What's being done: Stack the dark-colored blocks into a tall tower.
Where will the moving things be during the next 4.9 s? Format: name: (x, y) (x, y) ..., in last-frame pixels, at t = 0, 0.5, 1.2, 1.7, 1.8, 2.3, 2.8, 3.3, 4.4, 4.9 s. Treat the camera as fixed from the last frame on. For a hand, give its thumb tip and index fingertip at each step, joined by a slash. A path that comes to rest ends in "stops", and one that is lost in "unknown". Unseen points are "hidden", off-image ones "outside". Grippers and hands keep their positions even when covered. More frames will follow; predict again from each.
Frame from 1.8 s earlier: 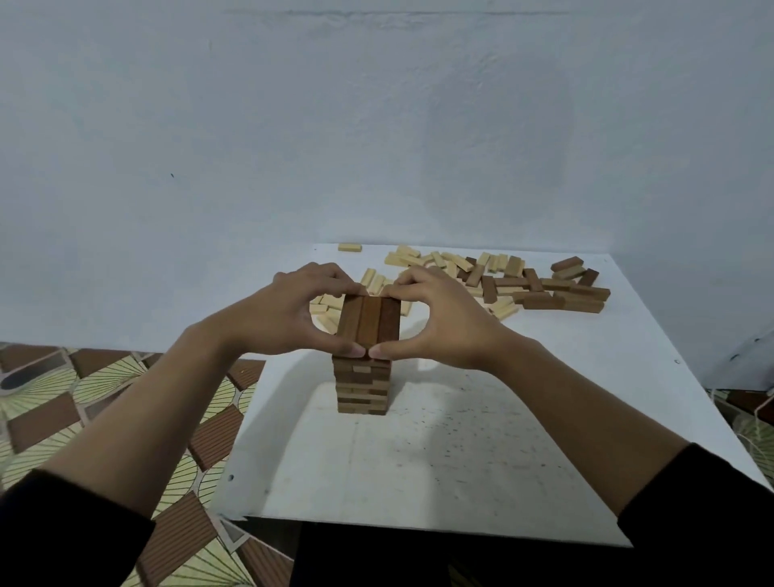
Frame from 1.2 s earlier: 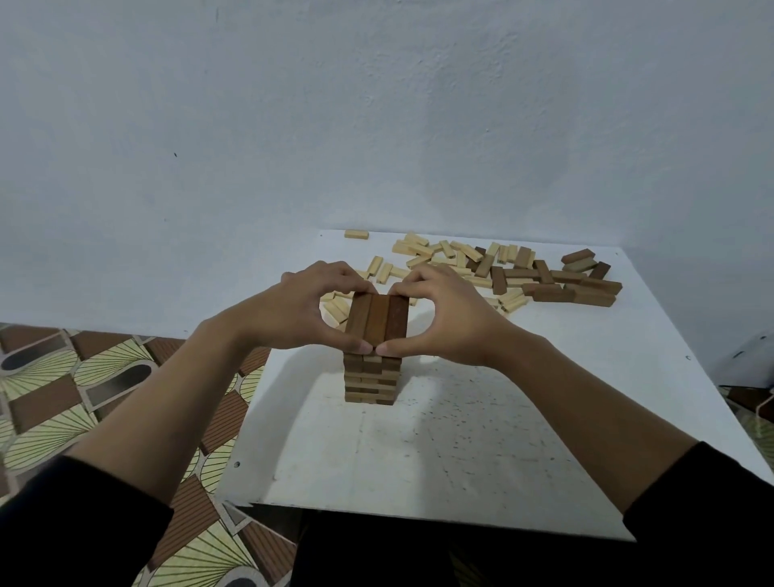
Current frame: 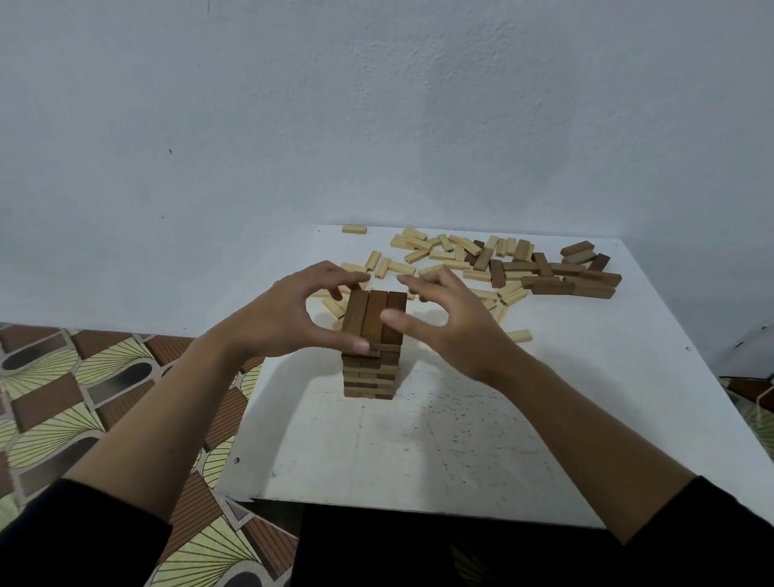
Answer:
dark brown wooden block: (553, 288) (553, 288) (553, 288) (553, 288) (553, 288) (553, 288) (553, 288) (553, 288) (572, 296) (581, 343)
olive-brown wooden block: (594, 292) (594, 292) (594, 292) (594, 292) (594, 292) (594, 292) (594, 292) (594, 292) (620, 309) (608, 333)
left hand: (370, 340)/(372, 279) (344, 320)/(343, 286) (357, 335)/(349, 290) (358, 337)/(355, 294) (359, 338)/(357, 295) (357, 338)/(352, 294) (346, 305)/(350, 272) (454, 259)/(470, 245) (555, 316)/(562, 298) (570, 366)/(591, 349)
right hand: (386, 311)/(396, 276) (414, 313)/(409, 288) (418, 285)/(390, 288) (402, 294)/(385, 292) (401, 294)/(384, 293) (401, 294)/(383, 295) (427, 277)/(407, 274) (508, 274)/(498, 273) (597, 312)/(594, 296) (602, 324)/(600, 323)

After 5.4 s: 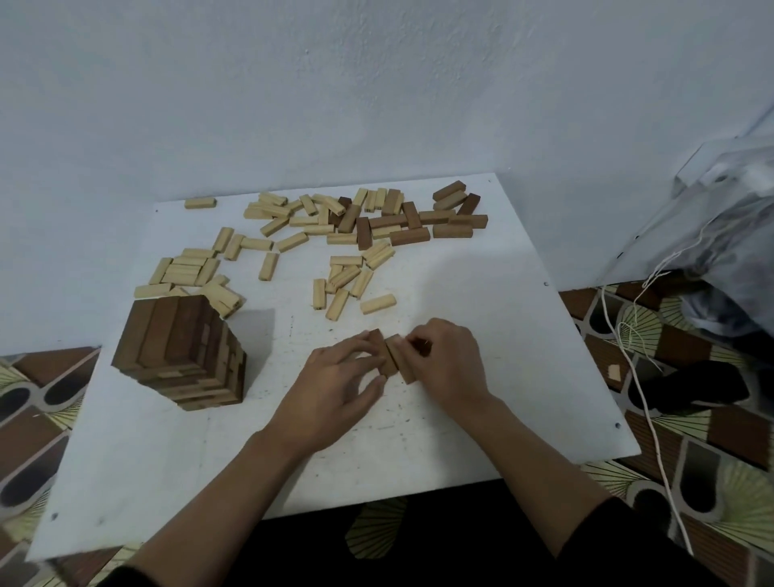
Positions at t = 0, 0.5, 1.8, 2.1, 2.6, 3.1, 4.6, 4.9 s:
dark brown wooden block: (382, 352) (361, 348) (357, 347) (357, 351) (357, 359) (345, 378) (349, 381) (349, 383)
olive-brown wooden block: (403, 358) (377, 349) (377, 349) (377, 349) (373, 354) (363, 378) (349, 399) (349, 399)
reddish-brown wooden block: (410, 236) (410, 236) (416, 313) (394, 344) (390, 354) (381, 376) (347, 416) (348, 417)
left hand: (380, 376)/(384, 361) (366, 360)/(371, 343) (373, 366)/(371, 355) (378, 373)/(371, 353) (380, 381)/(372, 340) (366, 410)/(365, 350) (344, 434)/(352, 366) (340, 426)/(333, 352)
right hand: (398, 335)/(404, 347) (393, 299)/(394, 307) (416, 321)/(411, 312) (395, 352)/(387, 341) (388, 359)/(381, 326) (370, 379)/(366, 345) (358, 397)/(378, 399) (383, 388)/(398, 358)

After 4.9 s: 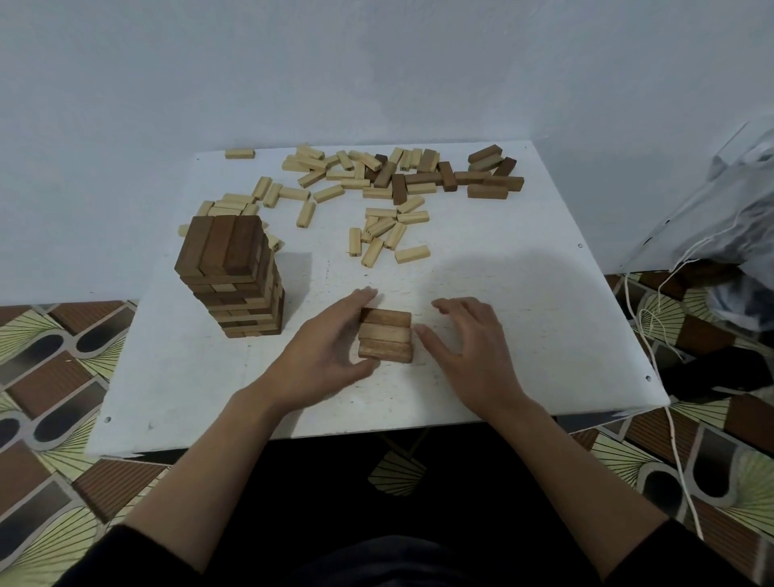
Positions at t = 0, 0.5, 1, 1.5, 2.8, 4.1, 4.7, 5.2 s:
dark brown wooden block: (387, 318) (386, 317) (386, 316) (386, 316) (383, 315) (385, 318) (380, 300) (260, 226)
olive-brown wooden block: (386, 334) (385, 333) (386, 331) (385, 332) (382, 330) (385, 333) (379, 320) (259, 255)
reddish-brown wooden block: (385, 351) (385, 349) (385, 347) (384, 347) (382, 347) (384, 349) (379, 343) (260, 285)
left hand: (376, 358)/(372, 289) (375, 354)/(356, 306) (374, 353)/(355, 309) (373, 351)/(356, 308) (378, 356)/(356, 297) (381, 361)/(377, 311) (379, 358)/(374, 293) (248, 316)/(252, 220)
right hand: (420, 324)/(433, 301) (399, 362)/(414, 306) (399, 353)/(413, 307) (400, 352)/(413, 307) (397, 354)/(413, 302) (391, 358)/(397, 314) (393, 353)/(393, 292) (295, 304)/(291, 219)

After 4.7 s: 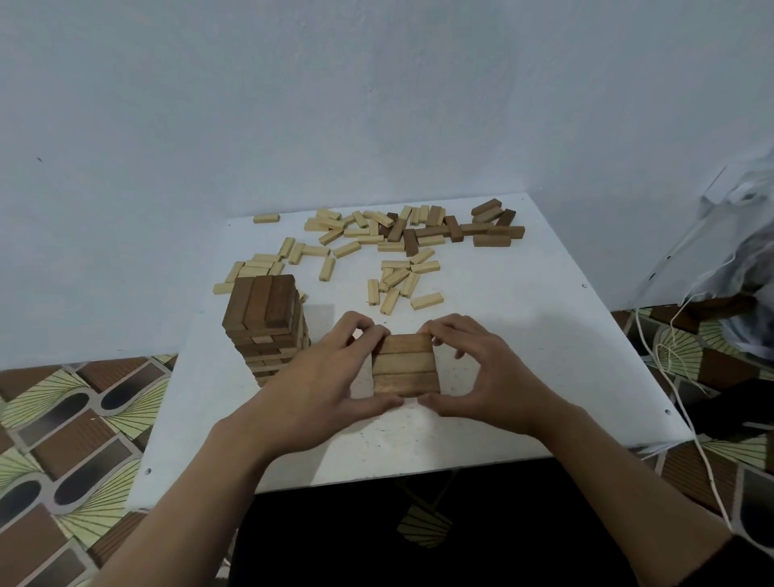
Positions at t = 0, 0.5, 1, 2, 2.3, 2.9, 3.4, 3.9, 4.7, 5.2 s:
dark brown wooden block: (403, 344) (306, 285) (245, 264) (255, 274) stops
olive-brown wooden block: (404, 362) (307, 309) (243, 280) (252, 289) stops
reddish-brown wooden block: (405, 384) (310, 335) (242, 297) (250, 304) stops
left hand: (405, 398)/(397, 338) (297, 362)/(295, 280) (225, 314)/(241, 261) (234, 318)/(252, 263) (238, 317)/(251, 260) (237, 310)/(245, 249) (224, 255)/(237, 250) (375, 264)/(380, 263) (434, 247)/(429, 233) (424, 250)/(422, 262)
right hand: (417, 393)/(414, 336) (331, 350)/(326, 277) (253, 309)/(265, 245) (257, 316)/(274, 257) (256, 316)/(276, 258) (252, 312)/(277, 247) (298, 271)/(301, 274) (389, 266)/(387, 274) (481, 258)/(484, 238) (485, 256)/(485, 250)

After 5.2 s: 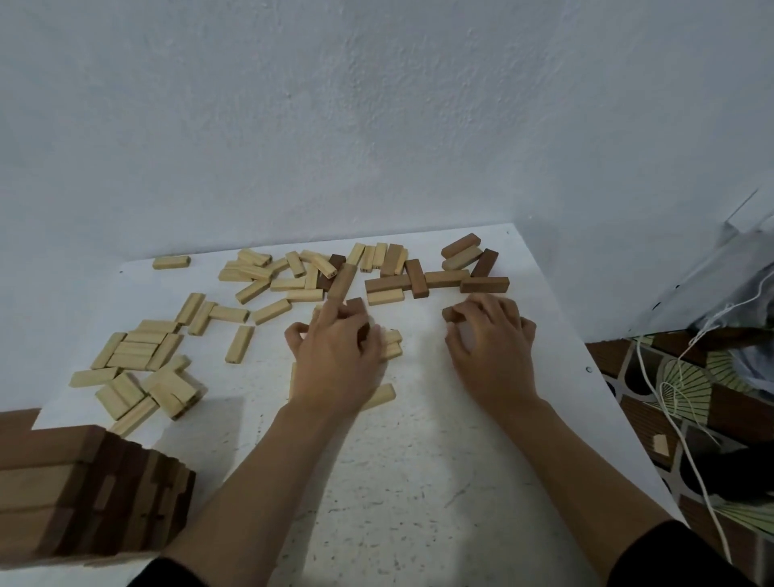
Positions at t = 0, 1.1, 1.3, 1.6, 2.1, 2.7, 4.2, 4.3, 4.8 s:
dark brown wooden block: (357, 313) (417, 449) (403, 446) (401, 444) (403, 444) (403, 445) (314, 572) (318, 560) (317, 555)
medium brown wooden block: (466, 312) (446, 421) (424, 447) (424, 449) (424, 449) (424, 449) outside (339, 582) (337, 574)
brown wooden block: (484, 284) (484, 284) (484, 284) (484, 284) (484, 286) (480, 326) (365, 570) (368, 564) (364, 559)
left hand: (371, 324)/(371, 335) (381, 452)/(432, 457) (376, 469)/(399, 457) (380, 474)/(405, 449) (392, 482)/(414, 446) (405, 483)/(412, 445) outside/(315, 539) outside/(309, 510) outside/(328, 517)
right hand: (456, 326)/(457, 315) (468, 439)/(453, 436) (444, 468)/(429, 458) (469, 389)/(454, 371) (469, 318)/(476, 294) (469, 350)/(470, 343) outside/(367, 525) outside/(364, 505) outside/(346, 505)

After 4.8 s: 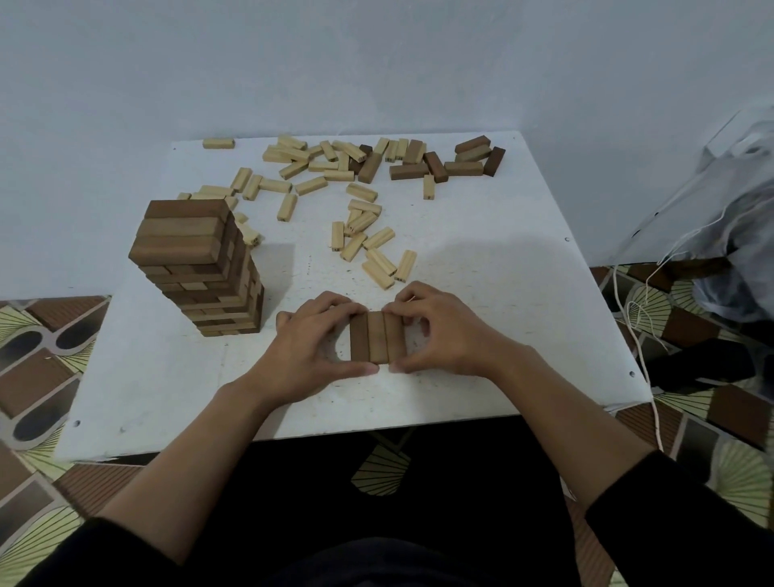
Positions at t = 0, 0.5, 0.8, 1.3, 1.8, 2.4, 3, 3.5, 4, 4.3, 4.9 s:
dark brown wooden block: (359, 338) (359, 337) (362, 339) (368, 330) (324, 273) (108, 170) (145, 211) (147, 219) (137, 220) stops
medium brown wooden block: (377, 338) (378, 337) (379, 339) (388, 330) (356, 270) (143, 167) (174, 210) (176, 216) (167, 217) (172, 219) (173, 220)
brown wooden block: (394, 336) (395, 336) (397, 338) (407, 328) (383, 268) (173, 166) (198, 208) (201, 215) (194, 216) (198, 217) (200, 218)
left hand: (380, 366)/(368, 312) (381, 366)/(372, 312) (384, 369)/(376, 315) (394, 366)/(382, 304) (350, 323)/(340, 232) (114, 214)/(148, 129) (160, 244)/(172, 176) (163, 252)/(174, 183) (136, 249)/(164, 185) (142, 255)/(174, 180) (51, 148)/(115, 143)
right hand: (386, 366)/(381, 307) (382, 366)/(381, 322) (379, 368)/(382, 325) (390, 365)/(384, 307) (364, 317)/(349, 224) (138, 220)/(167, 154) (151, 247)/(181, 187) (157, 251)/(183, 194) (156, 252)/(180, 189) (154, 255)/(181, 187) (205, 178)/(222, 169)

